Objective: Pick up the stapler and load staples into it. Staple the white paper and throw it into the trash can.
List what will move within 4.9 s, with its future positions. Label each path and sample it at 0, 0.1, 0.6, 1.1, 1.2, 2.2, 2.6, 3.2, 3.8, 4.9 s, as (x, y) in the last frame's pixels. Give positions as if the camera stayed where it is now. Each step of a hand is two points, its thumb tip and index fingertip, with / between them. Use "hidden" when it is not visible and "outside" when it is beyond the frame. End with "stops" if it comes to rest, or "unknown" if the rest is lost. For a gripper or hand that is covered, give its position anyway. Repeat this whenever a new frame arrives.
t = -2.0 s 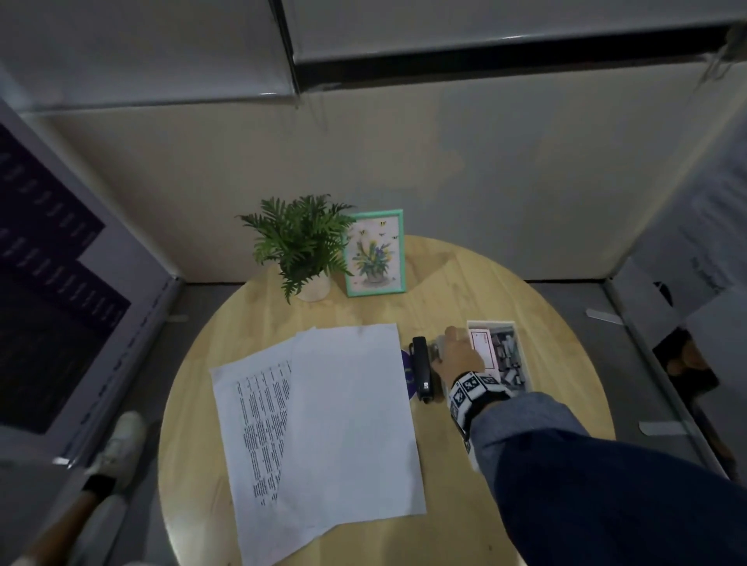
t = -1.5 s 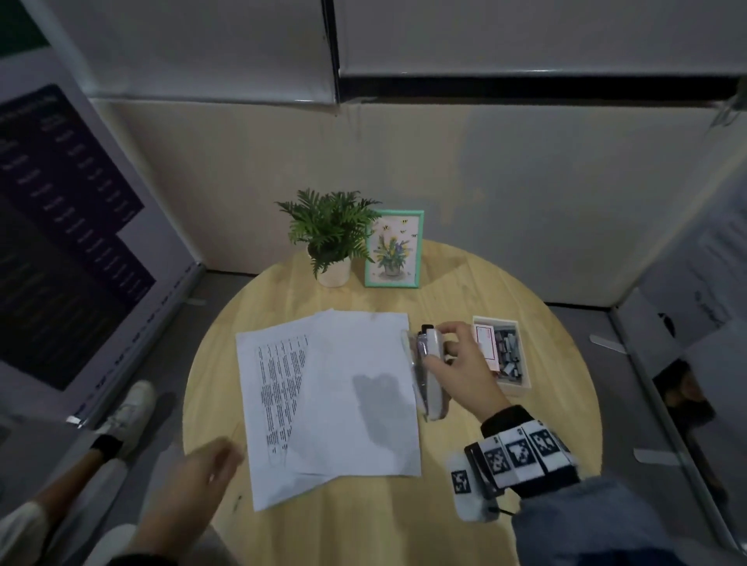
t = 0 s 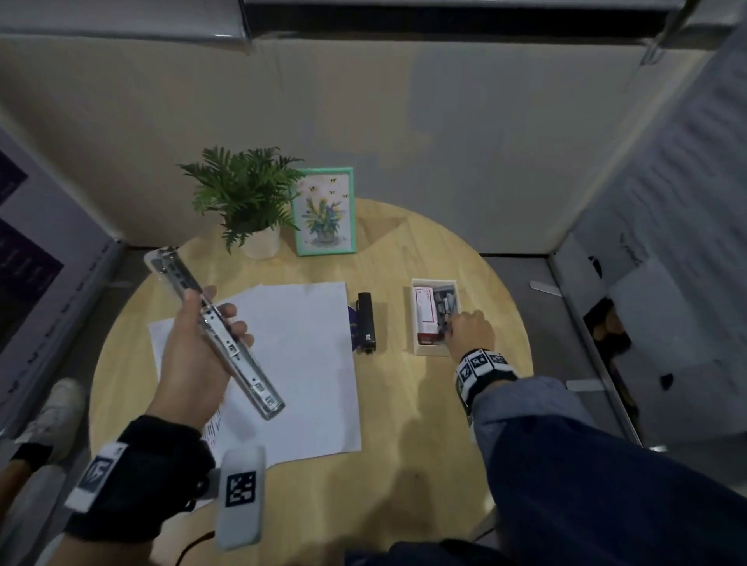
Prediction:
light grey stapler: (215, 333) (208, 336) (258, 357) (283, 379) (286, 383) (303, 392) (310, 391) (316, 388) (330, 384) (364, 321)
short strip of staples: hidden hidden hidden (309, 317) (306, 326) (312, 324) (319, 322) (324, 320) hidden hidden
left hand: (188, 287)/(215, 288) (177, 290)/(203, 295) (250, 305)/(266, 308) (289, 330)/(300, 316) (292, 337)/(302, 321) (313, 345)/(325, 330) (318, 343)/(331, 328) (323, 339)/(335, 327) (323, 338)/(334, 322) (350, 346)/(360, 314)
right hand: (453, 327)/(453, 327) (447, 325)/(450, 326) (445, 300)/(439, 301) (311, 318)/(306, 305) (309, 324)/(299, 313) (322, 328)/(307, 324) (329, 328)/(311, 323) (332, 324)/(315, 318) (341, 284)/(349, 286) (400, 266)/(344, 304)

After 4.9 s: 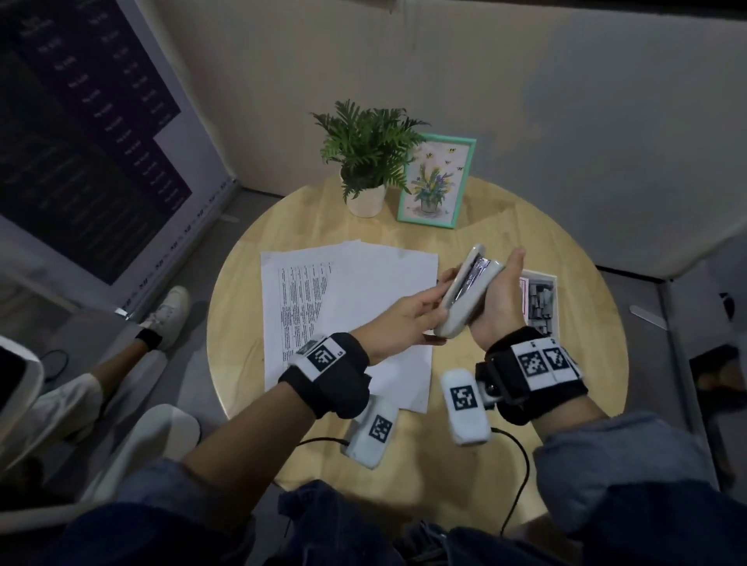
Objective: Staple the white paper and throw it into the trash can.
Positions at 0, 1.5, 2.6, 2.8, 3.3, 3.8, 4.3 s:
light grey stapler: (467, 292) (442, 332) (501, 307) (497, 308) (495, 305) (453, 309) (478, 314)
blank white paper: (377, 317) (338, 290) (355, 276) (355, 275) (361, 282) (366, 328) (376, 339)
left hand: (448, 312)/(463, 284) (298, 276)/(303, 259) (314, 223)/(321, 217) (309, 225)/(321, 216) (314, 235)/(323, 228) (401, 267)/(407, 221) (433, 253)/(405, 264)
right hand: (518, 246)/(452, 270) (429, 309)/(427, 308) (534, 266)/(491, 296) (524, 268)/(490, 298) (528, 267)/(498, 304) (479, 270)/(467, 313) (497, 262)/(470, 300)

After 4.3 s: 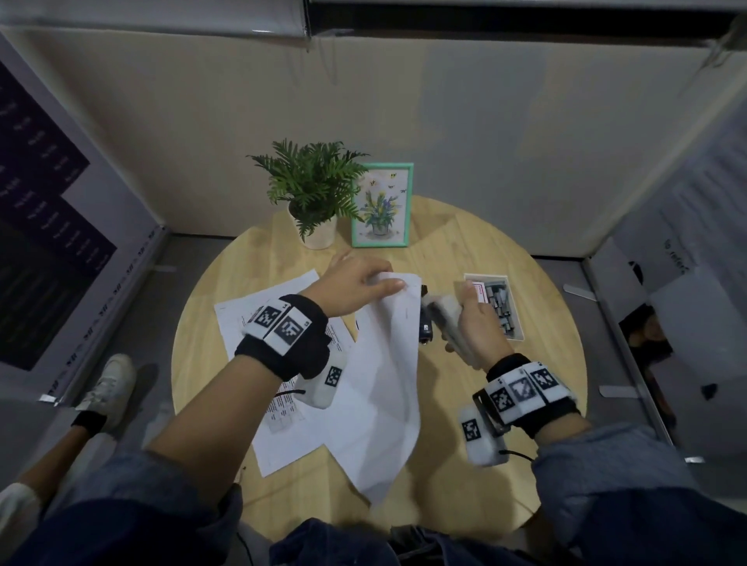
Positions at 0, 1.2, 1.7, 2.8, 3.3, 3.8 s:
blank white paper: (379, 379) (397, 338) (411, 332) (446, 373) (449, 376) (407, 374)
left hand: (406, 280)/(379, 293) (383, 271)/(388, 263) (400, 272)/(400, 266) (441, 227)/(455, 218) (452, 229)/(462, 221) (403, 288)/(387, 237)
right hand: (462, 277)/(442, 314) (417, 275)/(411, 272) (436, 285)/(420, 276) (477, 248)/(484, 235) (496, 243)/(479, 241) (430, 269)/(446, 260)

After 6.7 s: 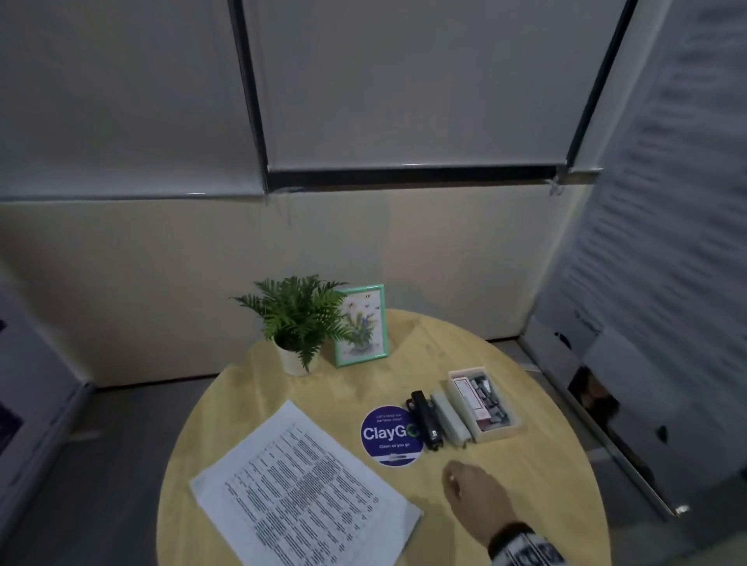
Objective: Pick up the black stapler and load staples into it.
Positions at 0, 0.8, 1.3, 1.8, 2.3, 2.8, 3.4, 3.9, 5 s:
black stapler: (425, 420) (425, 420) (426, 419) (428, 418) (431, 416) (416, 402) (376, 403) (391, 411) (400, 430)

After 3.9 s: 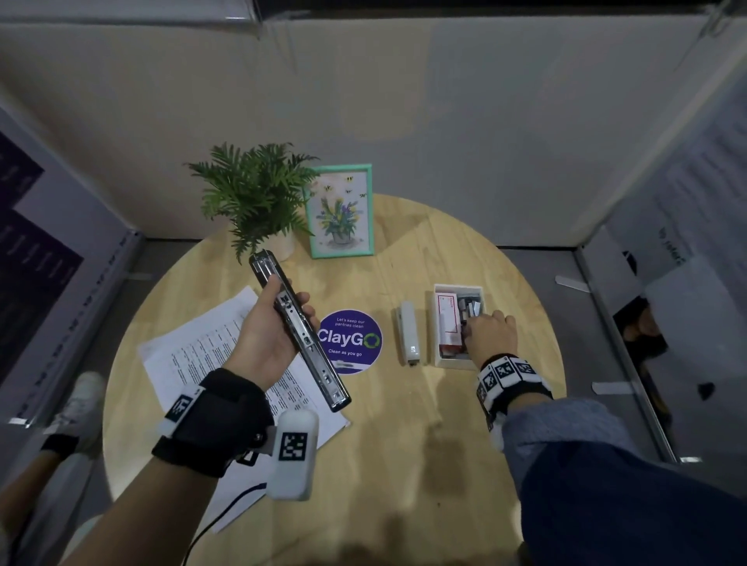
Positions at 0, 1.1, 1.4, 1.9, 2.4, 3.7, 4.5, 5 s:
black stapler: (300, 330) (305, 353) (309, 363) (319, 378) (298, 385) (322, 392) (327, 393) (287, 347)
long strip of staples: hidden (462, 341) (469, 348) (369, 334) (340, 329) (330, 333) hidden hidden
left hand: (276, 273)/(299, 288) (292, 292)/(306, 307) (311, 312)/(312, 317) (349, 328)/(337, 324) (315, 328)/(320, 329) (332, 338)/(347, 334) (316, 328)/(335, 332) (267, 323)/(277, 299)
right hand: (476, 330)/(473, 332) (477, 336)/(467, 333) (471, 343)/(472, 340) (387, 317)/(376, 327) (350, 328)/(345, 325) (332, 326)/(330, 326) (349, 302)/(351, 320) (336, 368)/(335, 364)

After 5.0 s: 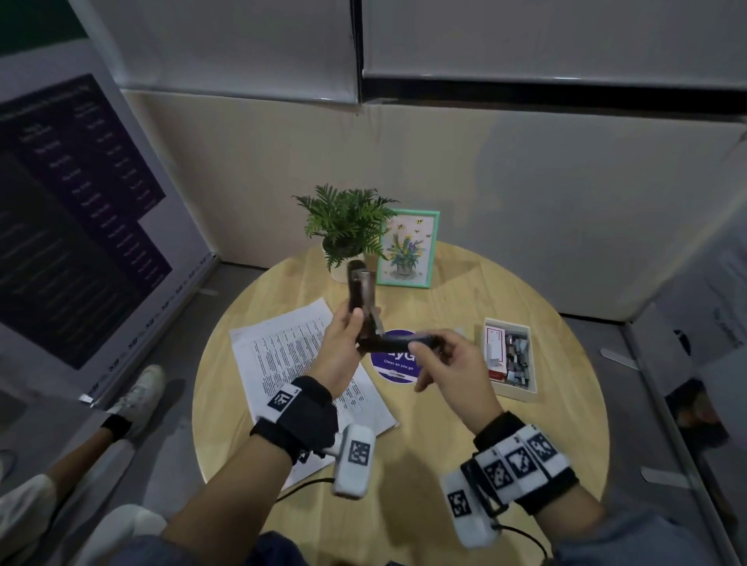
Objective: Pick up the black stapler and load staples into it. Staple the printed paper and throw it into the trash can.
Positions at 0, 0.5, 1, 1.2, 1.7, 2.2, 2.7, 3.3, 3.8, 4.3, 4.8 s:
black stapler: (373, 327) (442, 344) (421, 391) (410, 415) (408, 436) (403, 402) (397, 387) (412, 382) (399, 384) (401, 392) (400, 391)
printed paper: (298, 373) (298, 373) (305, 385) (298, 391) (274, 366) (251, 276) (261, 258) (276, 249) (262, 235) (260, 232) (298, 252)
left hand: (358, 309)/(368, 292) (429, 355)/(427, 351) (290, 390)/(248, 378) (277, 397)/(235, 370) (235, 367)/(233, 353) (210, 300)/(208, 288) (222, 276)/(218, 263) (232, 274)/(226, 264) (219, 267)/(212, 259) (216, 264)/(209, 255) (244, 281)/(237, 267)
right hand: (413, 345)/(412, 342) (478, 288)/(433, 309) (444, 330)/(414, 358) (405, 371)/(405, 394) (408, 377)/(392, 426) (411, 341)/(380, 383) (420, 332)/(380, 365) (429, 325)/(406, 367) (426, 334)/(387, 366) (422, 329)/(398, 369) (412, 325)/(400, 350)

